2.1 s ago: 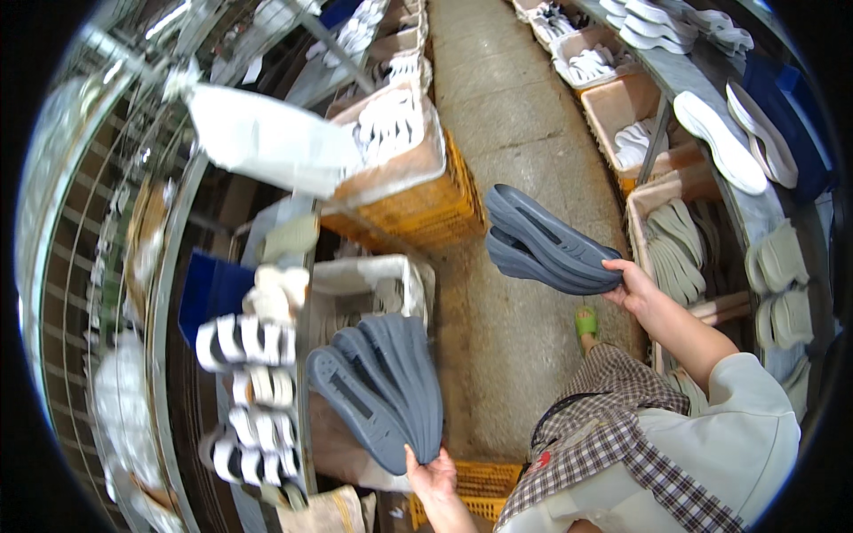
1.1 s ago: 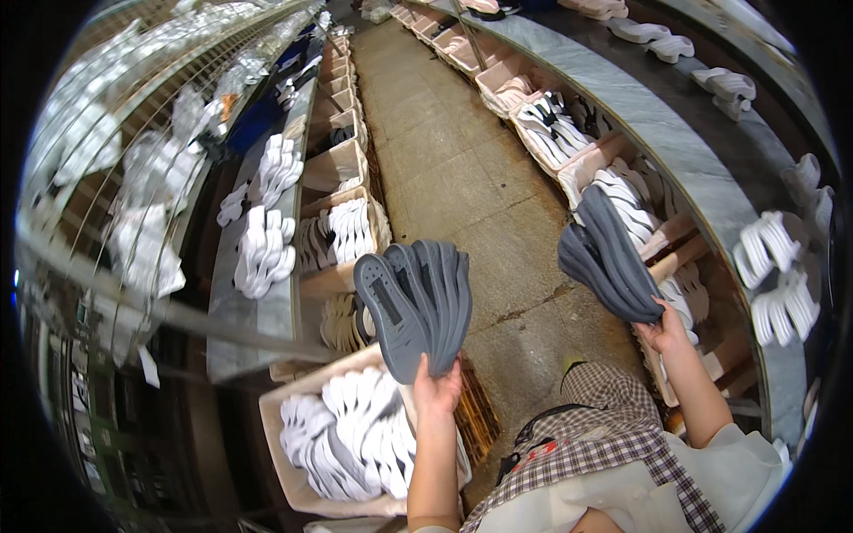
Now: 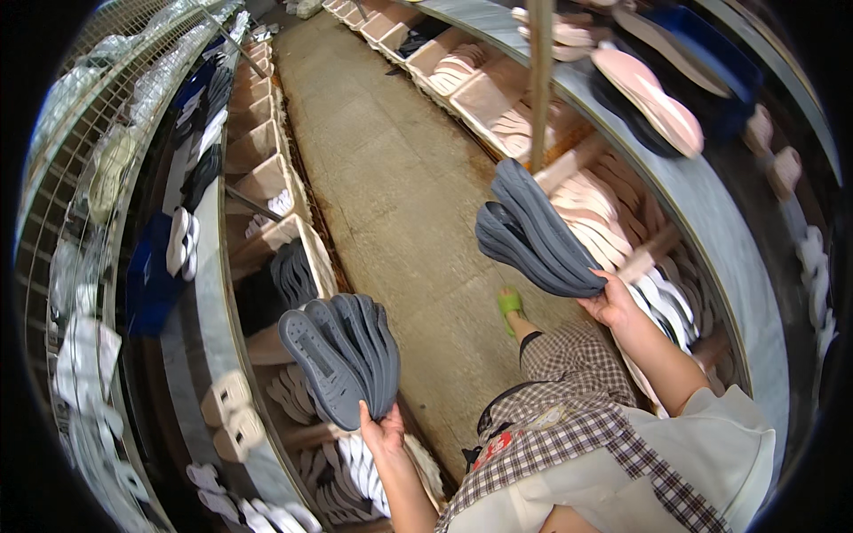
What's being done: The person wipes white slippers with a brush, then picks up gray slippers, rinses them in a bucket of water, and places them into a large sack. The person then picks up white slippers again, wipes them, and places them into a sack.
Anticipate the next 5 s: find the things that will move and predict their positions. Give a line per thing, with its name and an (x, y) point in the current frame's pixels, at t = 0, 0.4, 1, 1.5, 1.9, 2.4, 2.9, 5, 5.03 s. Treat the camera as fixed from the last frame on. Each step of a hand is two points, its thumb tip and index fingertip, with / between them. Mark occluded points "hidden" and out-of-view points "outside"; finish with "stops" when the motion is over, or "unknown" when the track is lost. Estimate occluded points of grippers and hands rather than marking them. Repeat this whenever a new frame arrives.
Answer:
bunch of gray slipper soles: (536, 235) (438, 127) (361, 69) (280, 87) (256, 112) (250, 138) (244, 162) hidden hidden
bunch of gray slipper soles: (343, 356) (297, 246) (276, 149) (260, 159) (269, 159) (310, 119) (344, 115) (258, 153) (260, 152)
left hand: (359, 399)/(369, 392) (306, 275)/(317, 276) (277, 160)/(285, 164) (268, 158)/(273, 158) (280, 149)/(283, 151) (314, 97)/(319, 103) (340, 95)/(348, 97) (261, 133)/(267, 143) (262, 135)/(268, 145)
right hand: (590, 269)/(581, 271) (479, 136)/(475, 143) (385, 65)/(385, 70) (296, 72)/(300, 74) (260, 104)/(263, 106) (245, 139)/(247, 141) (233, 160)/(233, 165) (261, 135)/(254, 141) (262, 135)/(254, 141)

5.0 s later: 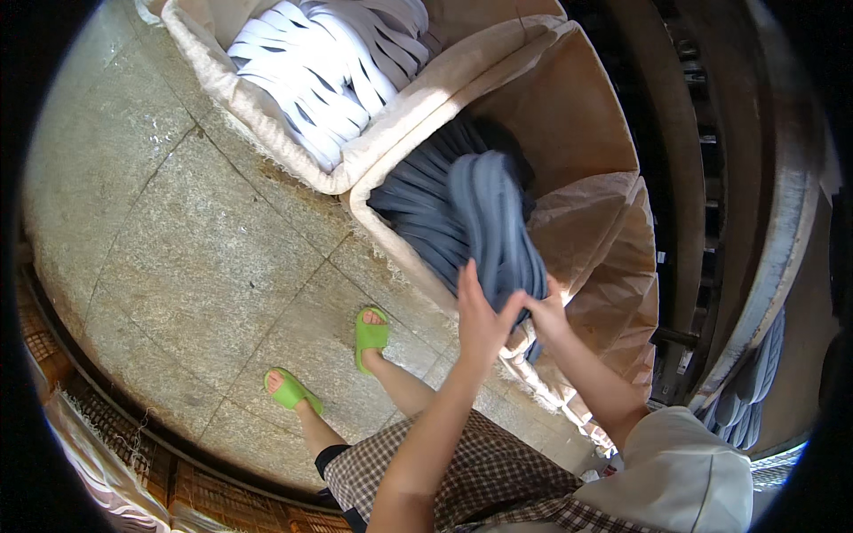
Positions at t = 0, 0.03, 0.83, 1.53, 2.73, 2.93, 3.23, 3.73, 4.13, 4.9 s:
bunch of gray slipper soles: (496, 229) (490, 235) (567, 181) (495, 141) hidden hidden hidden hidden hidden hidden
small stack of gray slipper soles: (744, 271) (744, 271) (744, 271) (744, 271) (744, 271) (746, 286) (749, 314) (746, 392) (717, 499) hidden
left hand: (516, 296)/(471, 266) (506, 288)/(467, 262) (466, 353)/(451, 337) (381, 404)/(377, 400) (396, 487)/(387, 467) (462, 480)/(452, 463) (479, 496)/(467, 486) (561, 502)/(555, 487) unknown
right hand: (518, 294)/(535, 270) (516, 294)/(534, 269) (584, 225)/(612, 204) (515, 151)/(537, 134) (757, 402)/(759, 391) (752, 309)/(754, 301) (732, 284)/(733, 279) (770, 349)/(769, 338) (683, 532)/(726, 485) unknown

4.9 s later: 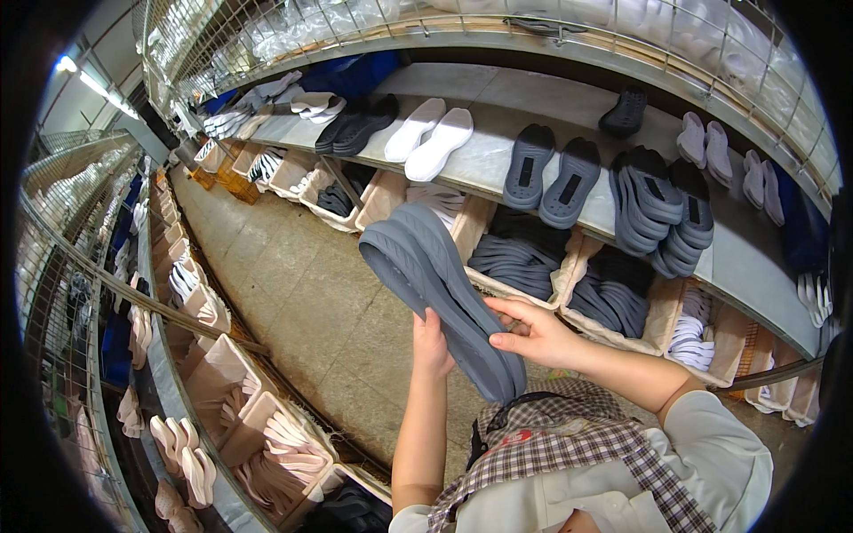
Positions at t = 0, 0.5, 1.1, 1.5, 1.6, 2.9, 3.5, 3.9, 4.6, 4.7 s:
small stack of gray slipper soles: (444, 300) (447, 303) (459, 298) (662, 198) (709, 188) stops
small stack of gray slipper soles: (622, 113) (622, 113) (622, 113) (622, 113) (622, 113) hidden (470, 239) (442, 273) (461, 368) (459, 365)
left hand: (429, 310)/(438, 286) (450, 304)/(454, 288) (463, 301)/(463, 283) (522, 284)/(509, 256) (527, 276)/(518, 256) (539, 115)/(535, 108) (377, 293)/(386, 276) (356, 295)/(367, 277) (425, 308)/(450, 308) (433, 333)/(446, 325)
right hand: (492, 342)/(481, 304) (493, 303)/(478, 300) (498, 328)/(498, 281) (686, 208)/(691, 180) (724, 175)/(726, 167) (641, 344)/(636, 337) (563, 216)/(524, 226) (547, 228)/(483, 258) (487, 354)/(469, 323) (486, 345)/(464, 328)

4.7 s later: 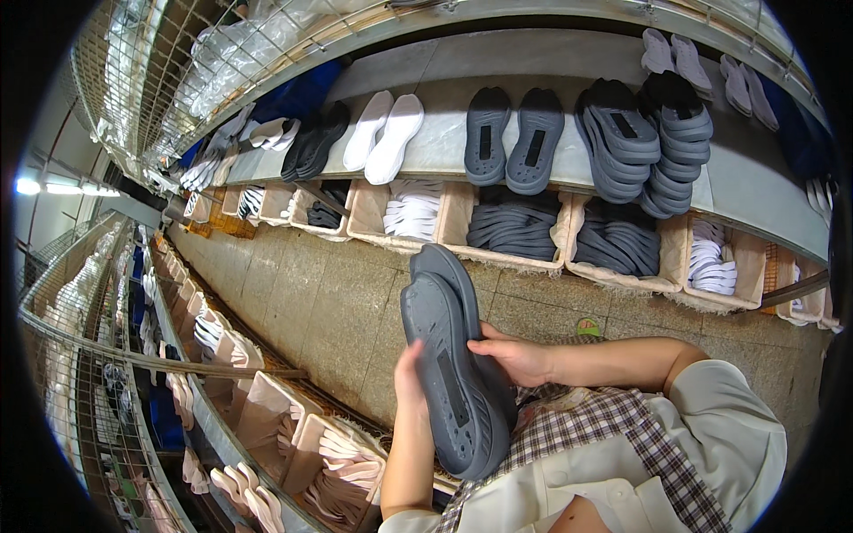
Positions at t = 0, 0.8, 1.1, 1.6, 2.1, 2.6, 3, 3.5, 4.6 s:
small stack of gray slipper soles: (453, 364) (503, 197) (587, 115) hidden hidden hidden hidden hidden hidden
tall stack of gray slipper soles: (674, 141) (674, 141) (674, 141) (666, 149) (669, 142) (455, 300) (374, 365) (270, 332) (196, 296)
tall stack of gray slipper soles: (616, 139) (616, 139) (616, 139) (608, 139) (583, 148) (397, 339) (352, 407) (244, 385) (194, 291)
left hand: (420, 338)/(435, 324) (491, 146)/(489, 143) (582, 87)/(582, 96) (594, 89)/(602, 118) (562, 123)/(567, 132) (374, 343)/(360, 309) (331, 414)/(320, 394) (236, 390)/(221, 402) (189, 301)/(181, 300)
right hand: (468, 342)/(450, 325) (691, 200)/(693, 182) (708, 117)/(687, 135) (684, 104)/(666, 135) (684, 110)/(666, 122) (494, 277)/(470, 277) (380, 336)/(383, 355) (266, 302)/(278, 332) (199, 270)/(207, 273)

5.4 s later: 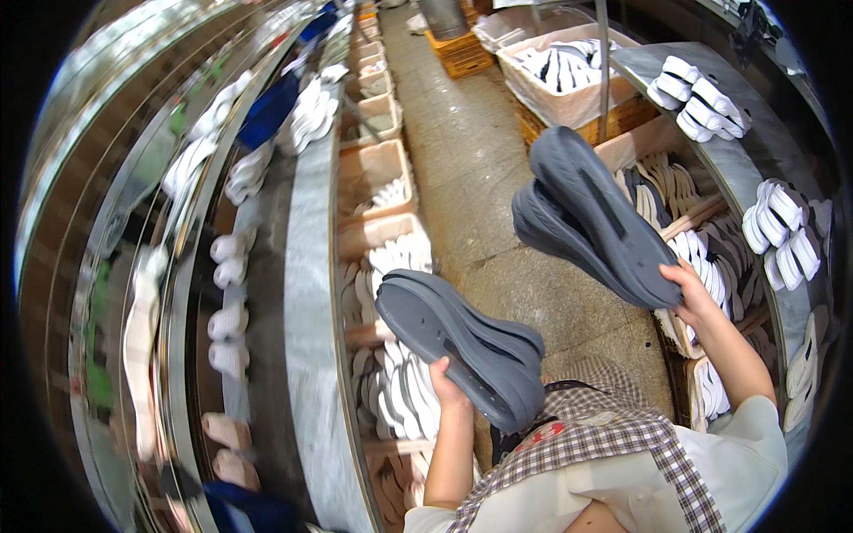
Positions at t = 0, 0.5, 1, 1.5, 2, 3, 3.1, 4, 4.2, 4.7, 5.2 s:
tall stack of gray slipper soles: (594, 220) (471, 158) (421, 136) (419, 79) (414, 61) (389, 7) outside (437, 4) (437, 8) (435, 9) outside
tall stack of gray slipper soles: (462, 348) (532, 152) (468, 108) (422, 39) (416, 27) (405, 20) (402, 20) (391, 17) (391, 18) (391, 15) (395, 1)
left hand: (444, 362)/(454, 335) (527, 162)/(490, 156) (455, 114)/(455, 123) (404, 44)/(406, 39) (395, 30)/(396, 32) (384, 22)/(384, 24) (384, 22)/(384, 24) (380, 19)/(382, 24) (380, 20)/(381, 24) (381, 17)/(384, 21) (384, 6)/(389, 9)
right hand: (663, 270)/(654, 257) (513, 146)/(526, 148) (450, 114)/(462, 116) (418, 79)/(426, 83) (415, 58)/(422, 63) (400, 6)/(405, 4) outside (443, 0)/outside (442, 4)/(442, 3) (439, 6)/(439, 6) outside

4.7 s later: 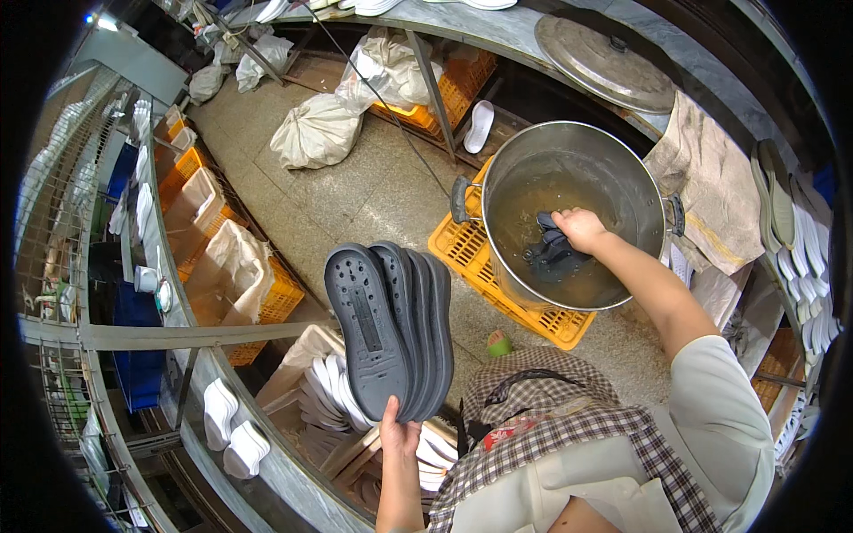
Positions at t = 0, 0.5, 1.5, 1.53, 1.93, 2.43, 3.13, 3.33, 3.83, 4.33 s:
tall stack of gray slipper soles: (558, 244) (596, 200) (718, 284) (721, 297) (696, 402) (649, 436) (633, 442) (636, 440) (640, 437) (641, 449)
tall stack of gray slipper soles: (389, 330) (399, 290) (559, 175) (561, 179) (574, 210) (567, 217) (554, 210) (555, 207) (568, 162) (536, 157)
left hand: (392, 397)/(400, 385) (394, 378)/(410, 359) (512, 189)/(506, 168) (519, 189)/(513, 168) (525, 207)/(530, 183) (520, 207)/(537, 196) (517, 208)/(529, 197) (513, 202)/(527, 189) (491, 161)/(511, 134) (485, 146)/(482, 118)
right hand: (570, 230)/(561, 221) (625, 218)/(612, 202) (744, 340)/(754, 332) (744, 359)/(753, 351) (686, 458)/(687, 459) (636, 477)/(636, 479) (619, 480)/(618, 483) (622, 478)/(620, 481) (625, 473)/(625, 473) (622, 484)/(617, 486)

